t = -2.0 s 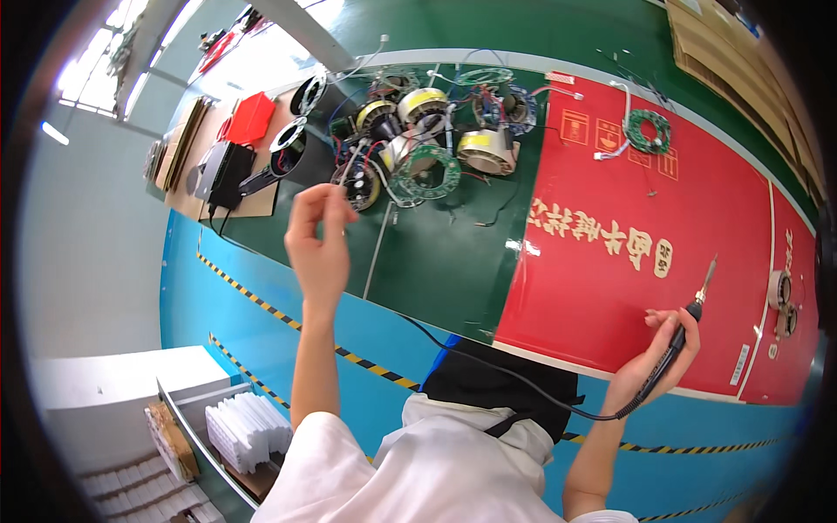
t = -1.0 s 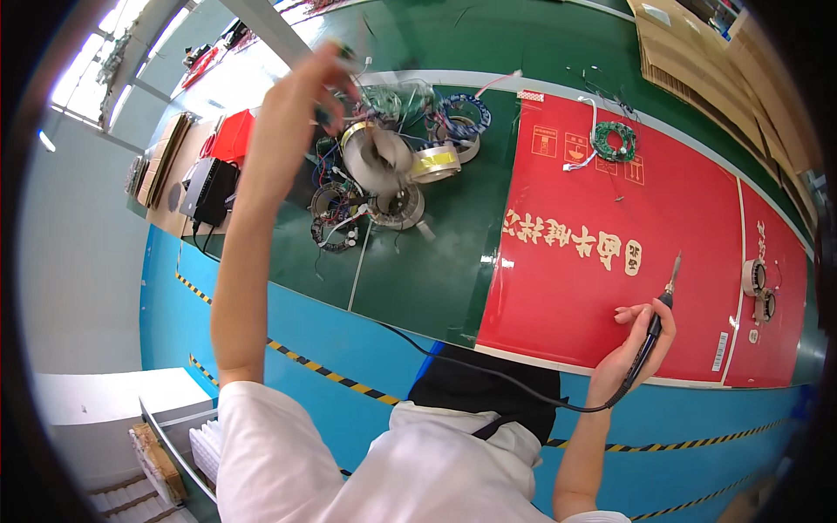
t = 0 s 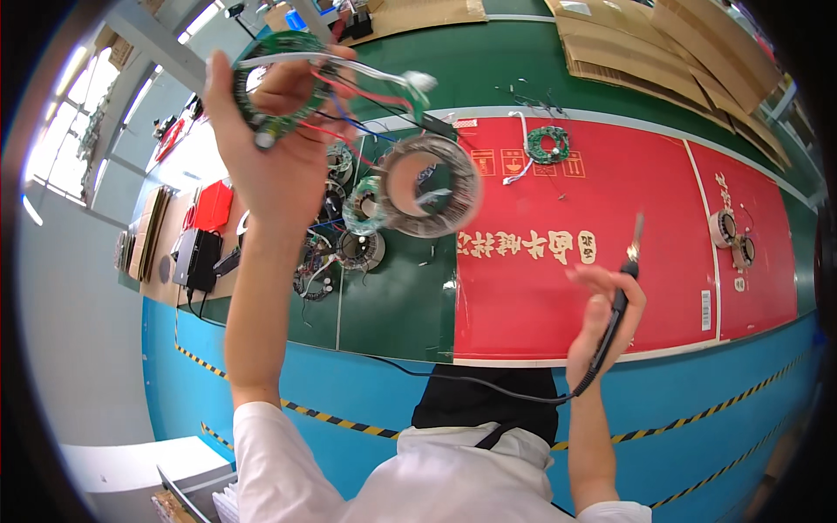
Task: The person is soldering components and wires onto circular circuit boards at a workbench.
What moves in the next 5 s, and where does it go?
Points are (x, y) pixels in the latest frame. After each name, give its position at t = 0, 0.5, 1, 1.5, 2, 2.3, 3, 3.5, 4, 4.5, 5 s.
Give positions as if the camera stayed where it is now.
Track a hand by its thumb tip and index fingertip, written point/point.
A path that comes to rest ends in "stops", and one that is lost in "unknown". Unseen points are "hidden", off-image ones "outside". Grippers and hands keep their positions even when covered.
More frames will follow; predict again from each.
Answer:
black soldering iron: (623, 293) (691, 280) (617, 273) (616, 285) (646, 317) (648, 311) (621, 292) (623, 283) (582, 268) (583, 275) (595, 300)
green ring circuit board with wires: (281, 82) (568, 290) (505, 295) (505, 315) (566, 282) (543, 287) (489, 242) (493, 211) (516, 250) (533, 266) (544, 285)
motor stator with yellow tape: (429, 186) (645, 230) (577, 255) (572, 269) (621, 274) (612, 272) (570, 261) (497, 306) (475, 311) (476, 295) (477, 278)
green ring circuit board with white cable: (368, 205) (426, 248) (413, 246) (402, 244) (368, 252) (351, 256) stops
left hand: (213, 69)/(329, 63) (464, 227)/(471, 177) (460, 241)/(465, 221) (426, 163)/(430, 173) (433, 240)/(437, 218) (538, 308)/(529, 242) (482, 219)/(495, 228) (469, 164)/(508, 188) (502, 207)/(531, 224) (517, 274)/(519, 261) (522, 301)/(528, 290)
right hand: (588, 300)/(610, 271) (656, 241)/(688, 244) (577, 257)/(603, 249) (580, 272)/(604, 263) (634, 284)/(655, 286) (621, 286)/(651, 288) (564, 287)/(606, 276) (574, 274)/(603, 271) (524, 275)/(553, 260) (533, 278)/(562, 264) (542, 298)/(574, 283)

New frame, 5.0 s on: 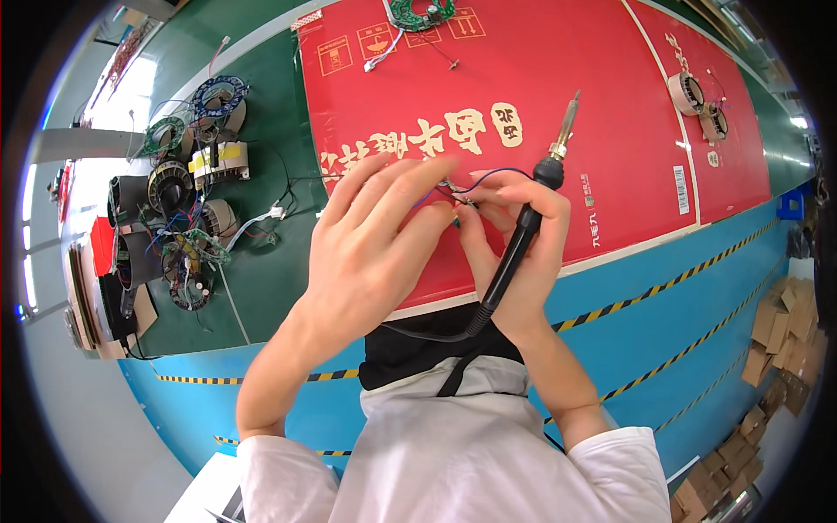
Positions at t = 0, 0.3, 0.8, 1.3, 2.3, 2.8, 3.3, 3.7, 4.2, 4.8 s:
black soldering iron: (538, 203) (595, 239) (551, 339) (548, 304) (543, 307) (539, 308) (539, 306) (538, 306) (537, 306) (545, 307)
left hand: (430, 226)/(433, 211) (427, 218)/(417, 223) (433, 213)/(423, 217) (436, 220)/(428, 225) stops
right hand: (460, 212)/(500, 185) (543, 275)/(569, 219) (571, 368)/(534, 339) (575, 318)/(530, 289) (561, 324)/(523, 296) (563, 327)/(522, 295) (563, 328)/(519, 294) (561, 331)/(518, 294) (559, 329)/(514, 295) (557, 336)/(524, 295)

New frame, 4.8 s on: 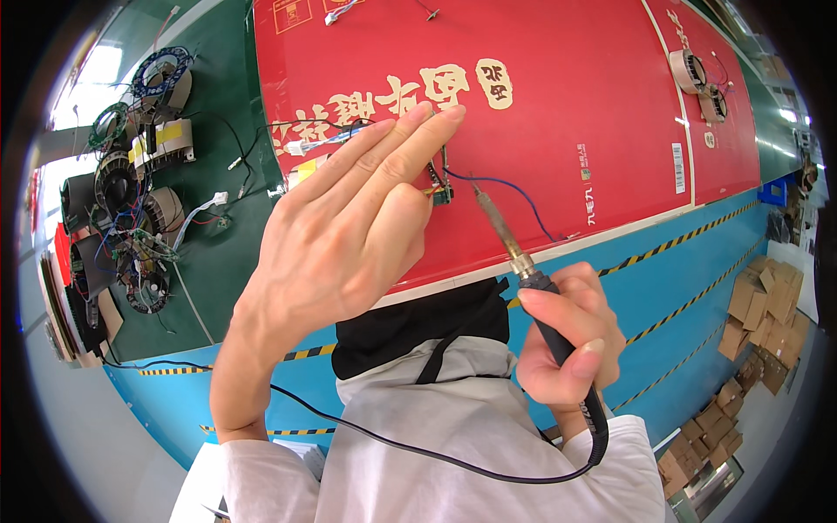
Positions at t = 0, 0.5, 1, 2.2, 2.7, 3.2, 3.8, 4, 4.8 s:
black soldering iron: (544, 301) (533, 301) (531, 302) (612, 202) (511, 164) (504, 164) (569, 248) (541, 309) (515, 311)
green ring circuit board with wires: (442, 175) (447, 176) (447, 176) (449, 160) (420, 175) (423, 167) (419, 187) stops
left hand: (400, 190)/(401, 202) (406, 191)/(406, 203) (406, 190)/(406, 205) (409, 207)/(410, 185) (425, 201)/(419, 180) (401, 198)/(394, 196) (390, 204)/(378, 219) (390, 201)/(380, 217) (387, 199)/(385, 216)
right hand: (556, 333)/(520, 288) (554, 328)/(510, 286) (553, 332)/(509, 290) (486, 238)/(532, 195) (448, 192)/(466, 156) (440, 188)/(463, 151) (547, 298)/(547, 216) (562, 363)/(524, 293) (525, 338)/(496, 296)

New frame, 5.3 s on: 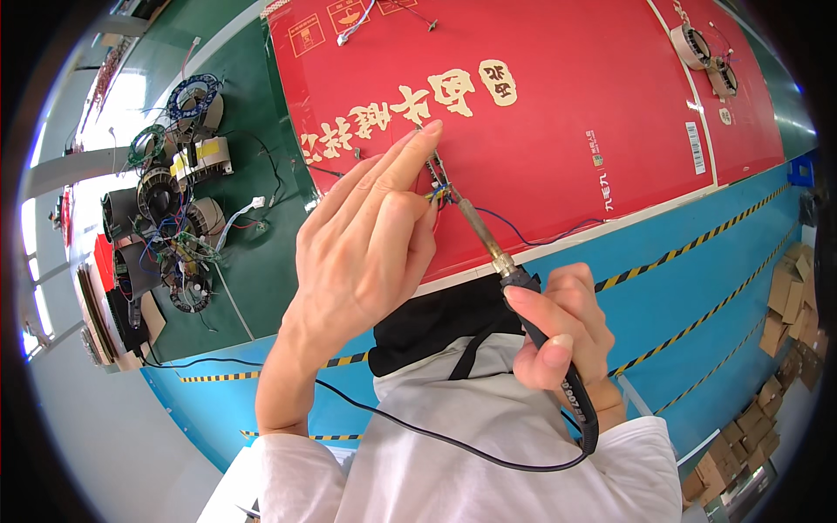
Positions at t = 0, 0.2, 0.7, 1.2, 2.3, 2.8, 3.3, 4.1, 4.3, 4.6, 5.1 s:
black soldering iron: (528, 297) (528, 296) (531, 295) (533, 294) (486, 156) (577, 241) (540, 291) (530, 293) (535, 294) (536, 291) (572, 267)
green ring circuit board with wires: (439, 179) (440, 178) (445, 175) (446, 173) (419, 177) (427, 193) (430, 192) (432, 191) (433, 190) (437, 188) (396, 164)
left hand: (415, 200)/(405, 214) (418, 202)/(406, 214) (419, 197)/(413, 210) (422, 198)/(411, 215) (391, 190)/(379, 191) (403, 204)/(389, 209) (404, 200)/(398, 206) (408, 203)/(402, 206) (412, 200)/(406, 206) (417, 203)/(400, 209) (363, 169)/(352, 164)
right hand: (533, 329)/(507, 290) (533, 327)/(505, 286) (538, 322)/(509, 282) (543, 323)/(512, 282) (437, 196)/(458, 148) (537, 280)/(558, 224) (561, 320)/(520, 290) (545, 325)/(510, 294) (550, 325)/(515, 297) (553, 320)/(518, 291) (601, 311)/(560, 254)

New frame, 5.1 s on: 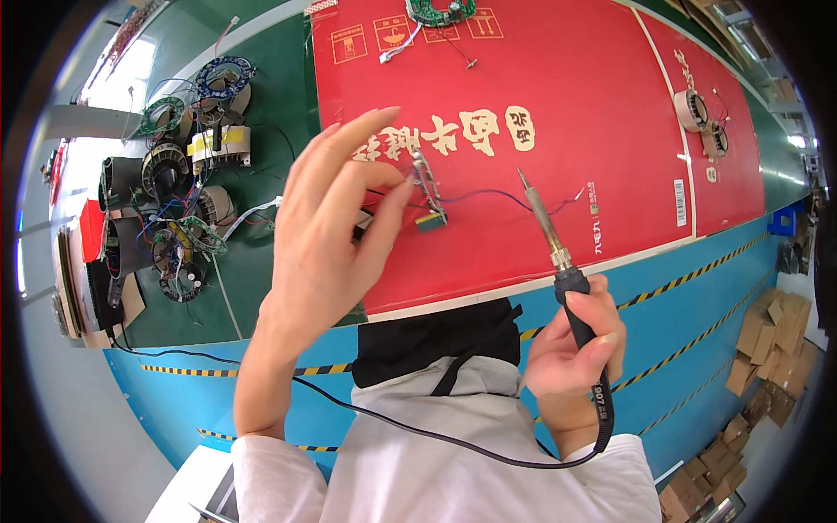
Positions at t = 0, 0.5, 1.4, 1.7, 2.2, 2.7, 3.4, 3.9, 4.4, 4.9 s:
black soldering iron: (575, 301) (501, 192) (596, 164) (583, 169) (558, 178) (553, 182) (552, 186) (545, 194) (531, 152) (549, 173)
green ring circuit board with wires: (428, 190) (407, 167) (499, 152) (475, 154) (477, 148) (480, 149) (473, 153) (472, 157) (499, 178) (509, 200)
motor stator with yellow tape: (362, 225) (356, 237) (353, 144) (337, 140) (337, 140) (337, 140) (337, 140) (337, 140) (322, 171) (339, 184)
left hand: (394, 189)/(388, 182) (365, 157)/(346, 155) (349, 111)/(310, 74) (462, 232)/(444, 222) (449, 145)/(445, 129) (447, 141)/(442, 127) (441, 148)/(433, 140) (441, 149)/(438, 141) (464, 184)/(460, 169) (481, 214)/(465, 201)
right hand: (597, 339)/(565, 289) (435, 215)/(457, 189) (531, 154)/(563, 138) (523, 156)/(555, 145) (483, 178)/(519, 164) (480, 181)/(510, 173) (482, 184)/(509, 178) (475, 188)/(505, 184) (455, 186)/(511, 155) (478, 210)/(531, 186)

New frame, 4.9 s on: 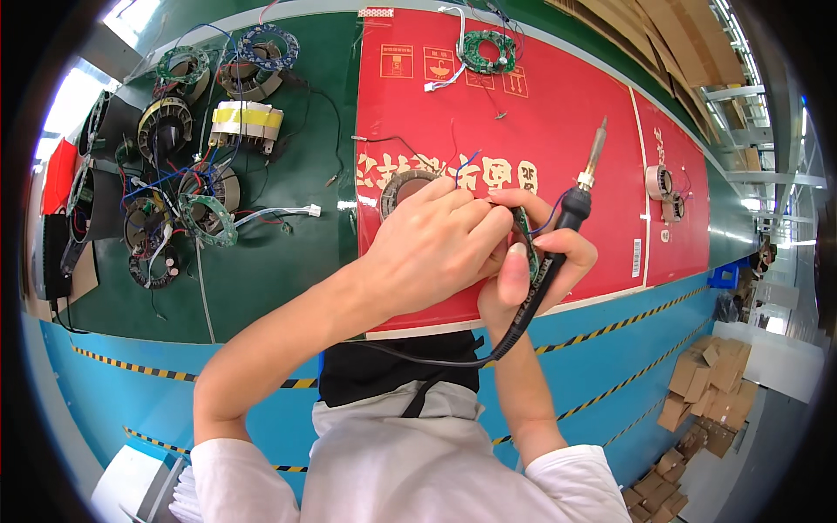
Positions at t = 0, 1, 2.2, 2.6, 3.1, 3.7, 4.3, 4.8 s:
black soldering iron: (566, 226) (653, 276) (543, 101) (541, 102) (534, 101) (555, 98) (548, 105) (540, 109)
green ring circuit board with wires: (523, 242) (486, 184) (485, 124) (488, 144) (487, 132) (510, 121) (496, 144) (484, 154)
motor stator with yellow tape: (412, 200) hidden (336, 128) (365, 127) (357, 134) (355, 149) (353, 163) hidden
left hand: (487, 249)/(482, 237) (462, 167)/(465, 156) (455, 157)/(463, 140) (467, 193)/(478, 169) (478, 168)/(478, 149) (433, 175)/(488, 114) (460, 182)/(481, 159) (462, 202)/(470, 184)
right hand: (507, 247)/(546, 233) (629, 254)/(631, 256) (478, 154)/(528, 106) (486, 201)/(535, 117) (494, 188)/(531, 114) (539, 161)/(555, 106) (500, 210)/(544, 121) (478, 223)/(527, 129)

